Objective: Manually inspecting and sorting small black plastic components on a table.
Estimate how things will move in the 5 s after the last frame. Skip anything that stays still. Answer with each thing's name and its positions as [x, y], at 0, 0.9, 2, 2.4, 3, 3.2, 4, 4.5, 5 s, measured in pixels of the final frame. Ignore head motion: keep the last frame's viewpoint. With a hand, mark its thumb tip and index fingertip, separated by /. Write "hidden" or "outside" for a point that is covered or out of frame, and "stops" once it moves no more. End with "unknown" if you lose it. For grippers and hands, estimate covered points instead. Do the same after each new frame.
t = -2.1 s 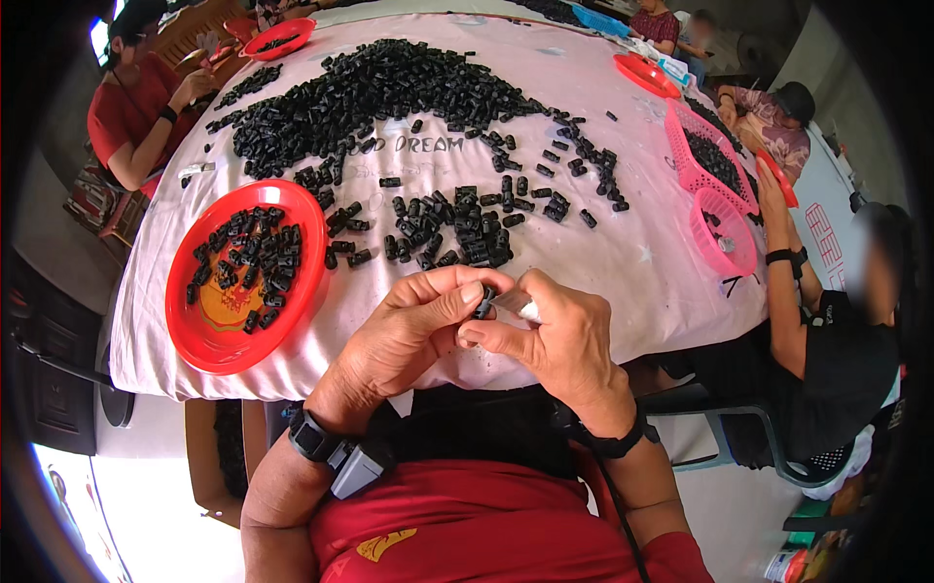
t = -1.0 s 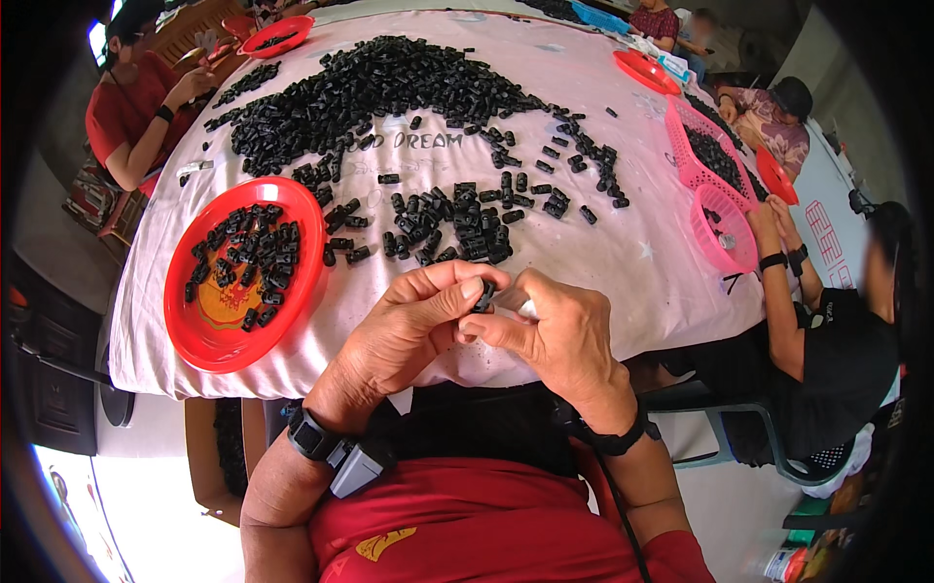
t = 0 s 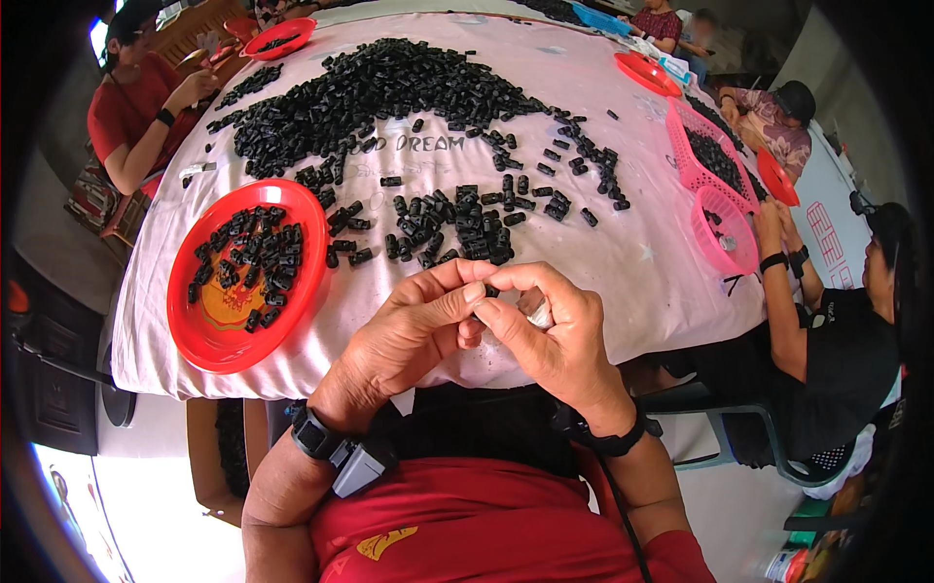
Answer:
small blade with white wrapped handle: [537, 309] [563, 289] [537, 299] [530, 311] [522, 308] stops
small black plastic component: [489, 291] [268, 204] hidden hidden hidden hidden hidden hidden hidden
small black plastic component: hidden hidden [444, 260] [477, 294] [485, 304] stops
left hand: [471, 285]/[494, 270] [250, 193]/[264, 191] [427, 255]/[447, 242] [464, 292]/[488, 271] [471, 299]/[491, 279] [472, 300]/[492, 281] stops
right hand: [485, 308]/[494, 282] [519, 272]/[517, 280] [495, 291]/[501, 290] [475, 324]/[500, 303] [467, 338]/[514, 307] [468, 337]/[521, 305] [467, 339]/[526, 315] stops

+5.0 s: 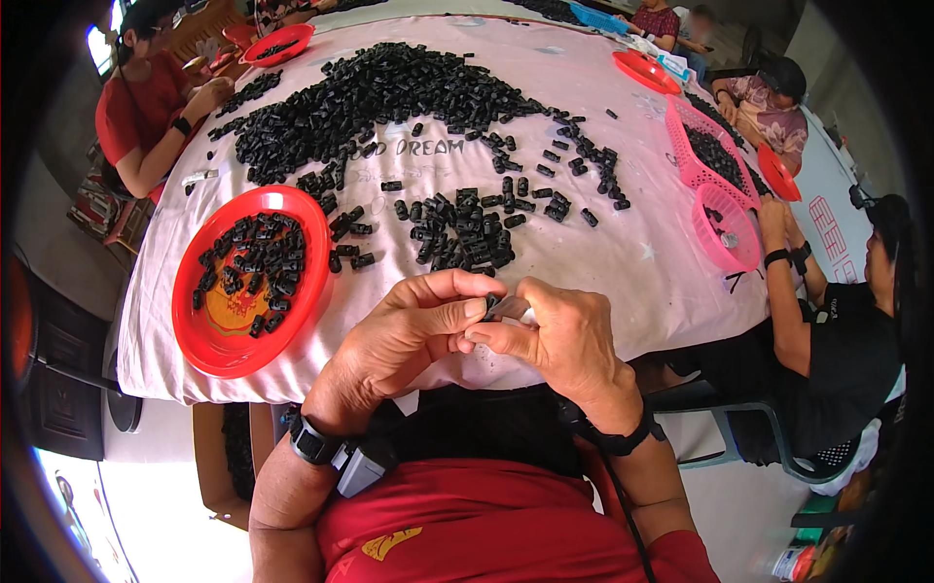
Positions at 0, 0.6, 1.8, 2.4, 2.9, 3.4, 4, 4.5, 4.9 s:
small blade with white wrapped handle: [521, 312] [534, 326] [528, 310] stops
right hand: [470, 337]/[524, 317] [492, 328]/[499, 288] [471, 345]/[516, 305] [470, 346]/[517, 307] [470, 345]/[517, 309] [467, 344]/[511, 313] [470, 353]/[521, 308] [468, 348]/[520, 310] [470, 339]/[519, 312]

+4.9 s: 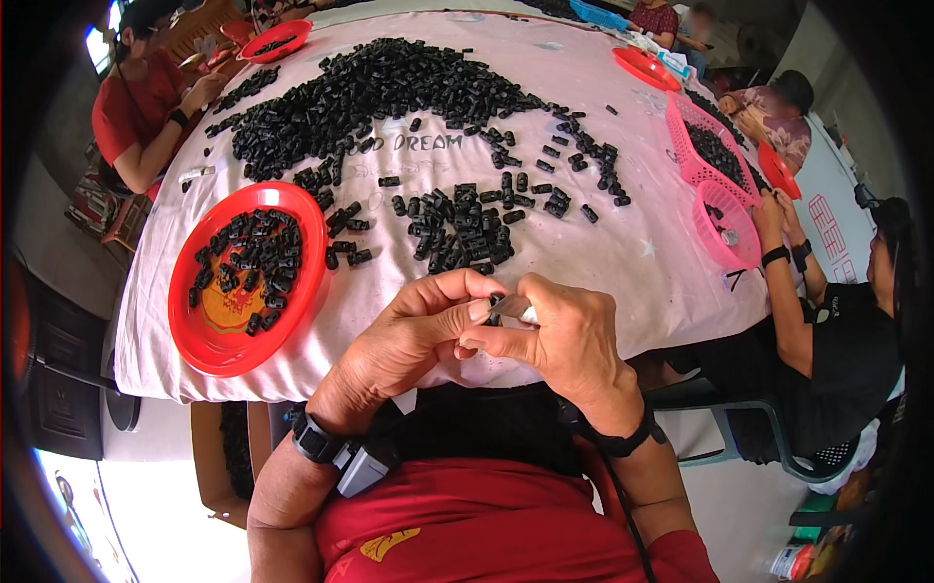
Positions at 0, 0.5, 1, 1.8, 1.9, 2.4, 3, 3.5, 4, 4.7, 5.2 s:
small blade with white wrapped handle: [522, 310] [514, 315] [522, 311] [556, 307] [548, 313] [529, 306] stops
small black plastic component: [495, 309] [491, 302] [493, 308] [491, 285] [487, 288] [491, 304] stops
left hand: [485, 308]/[505, 296] [480, 303]/[503, 295] [483, 302]/[506, 289] [465, 282]/[494, 268] [467, 287]/[494, 273] [478, 294]/[504, 286] [481, 303]/[506, 293] [484, 301]/[504, 286] stops
right hand: [469, 338]/[519, 309] [466, 336]/[512, 311] [468, 339]/[513, 306] [504, 303]/[514, 283] [499, 311]/[511, 292] [471, 341]/[517, 300] [464, 351]/[520, 309] [462, 346]/[523, 314] [465, 341]/[512, 306] [463, 344]/[523, 317] [467, 344]/[517, 306]

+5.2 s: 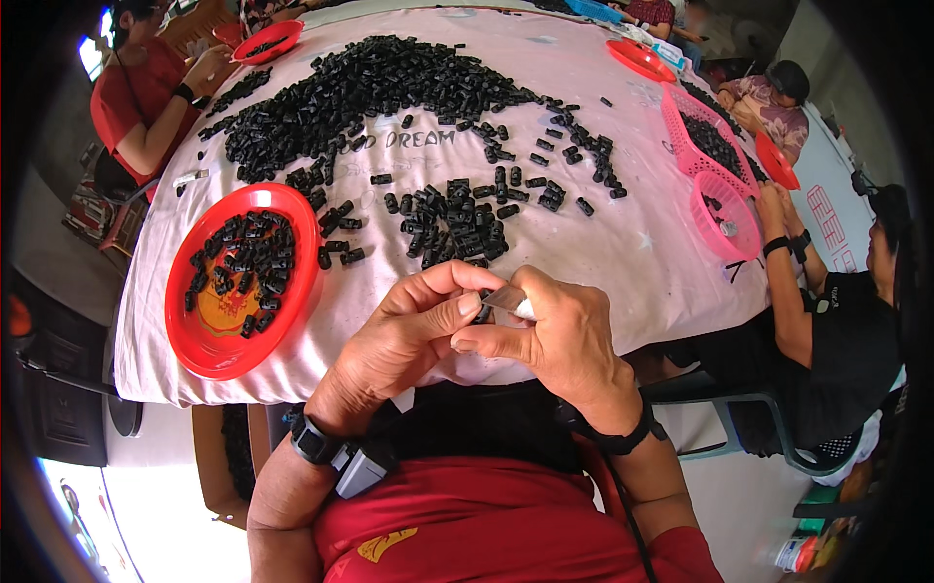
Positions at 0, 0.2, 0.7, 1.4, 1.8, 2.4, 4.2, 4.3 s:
small blade with white wrapped handle: [518, 303] [514, 307] [523, 304] [537, 309] [540, 308] [523, 300] [520, 307] [521, 308]
small black plastic component: [483, 308] [484, 306] [482, 298] [475, 299] [475, 282] [483, 299] stops
left hand: [475, 295]/[496, 281] [479, 297]/[501, 283] [471, 291]/[495, 272] [460, 286]/[480, 270] [463, 289]/[485, 272] [471, 294]/[498, 281] [471, 304]/[495, 294] [471, 305]/[495, 294]
right hand: [461, 342]/[511, 302] [457, 343]/[513, 308] [467, 328]/[506, 298] [492, 300]/[489, 285] [492, 304]/[500, 290] [465, 335]/[513, 300] [463, 342]/[519, 307] [462, 341]/[519, 307]

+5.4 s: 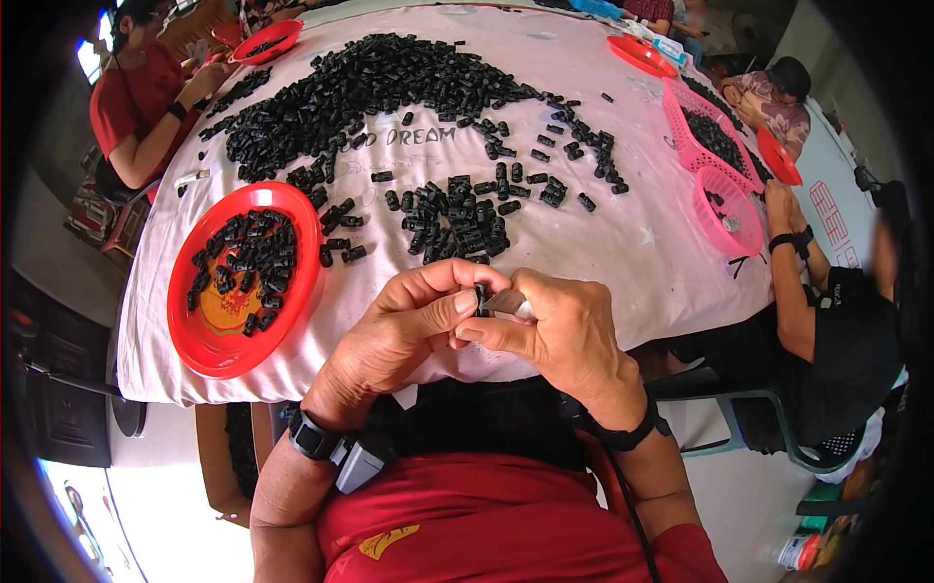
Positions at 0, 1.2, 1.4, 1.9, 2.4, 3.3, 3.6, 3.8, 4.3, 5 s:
small blade with white wrapped handle: [517, 305] [534, 311] [529, 308] [522, 301] [521, 301] [519, 303] [519, 304] [520, 302] [510, 309] [544, 301]
left hand: [473, 293]/[500, 281] [460, 281]/[485, 268] [460, 273]/[487, 264] [470, 283]/[501, 278] [469, 284]/[502, 275] [476, 288]/[503, 282] [472, 286]/[500, 280] [475, 291]/[501, 284] [476, 285]/[503, 273] [473, 290]/[491, 273]
right hand: [464, 335]/[508, 299] [491, 305]/[505, 293] [477, 318]/[505, 299] [465, 336]/[517, 298] [467, 333]/[518, 296] [466, 333]/[514, 299] [463, 337]/[514, 300] [464, 339]/[520, 302] [465, 332]/[510, 301] [495, 298]/[493, 287]

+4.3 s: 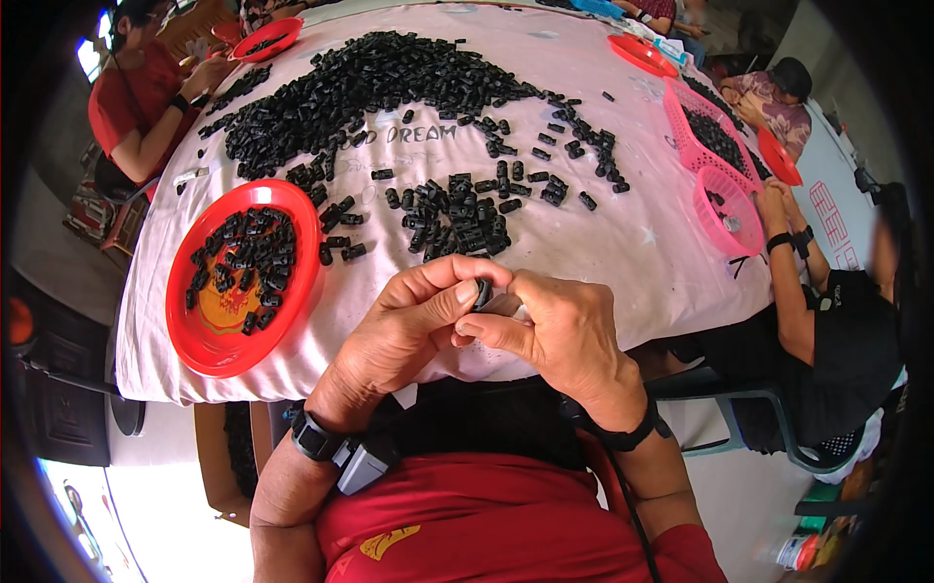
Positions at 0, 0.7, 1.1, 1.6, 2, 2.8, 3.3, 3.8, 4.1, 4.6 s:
small blade with white wrapped handle: [512, 308] [547, 300] [561, 294] [548, 317] [526, 344] [523, 304] [531, 303] [540, 290] stops
small black plastic component: [482, 294] [483, 309] [493, 278] [486, 286] [478, 287] [484, 304] [447, 254] hidden hidden hidden
left hand: [478, 283]/[505, 272] [476, 289]/[494, 271] [465, 281]/[485, 257] [460, 272]/[485, 266] [461, 272]/[484, 272] [472, 280]/[499, 286] [423, 234]/[453, 240] [247, 200]/[273, 186] [429, 271]/[428, 244] [451, 264]/[463, 255]
right hand: [467, 330]/[512, 299] [498, 297]/[495, 285] [511, 282]/[510, 269] [493, 312]/[498, 280] [489, 311]/[495, 286] [463, 344]/[517, 303] [476, 331]/[518, 304] [490, 298]/[528, 299] [491, 297]/[531, 299] [490, 293]/[514, 262]

